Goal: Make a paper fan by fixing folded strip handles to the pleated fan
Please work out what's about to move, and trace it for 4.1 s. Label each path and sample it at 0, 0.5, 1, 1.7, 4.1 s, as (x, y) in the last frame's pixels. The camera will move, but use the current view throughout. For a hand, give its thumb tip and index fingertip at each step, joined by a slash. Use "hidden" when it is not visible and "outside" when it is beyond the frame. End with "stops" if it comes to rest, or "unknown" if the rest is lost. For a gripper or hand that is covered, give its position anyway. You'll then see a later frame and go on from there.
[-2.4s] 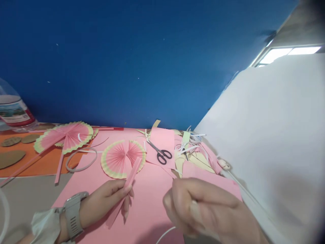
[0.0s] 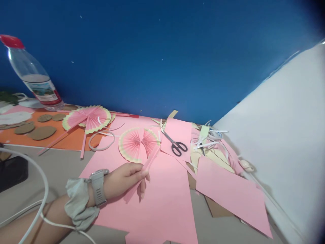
thin white cable: hidden hidden hidden outside (232, 237)
left hand: (149, 170)/(148, 183) (149, 171)/(147, 185) (146, 171)/(144, 190) (146, 172)/(145, 189) (143, 169)/(142, 188)

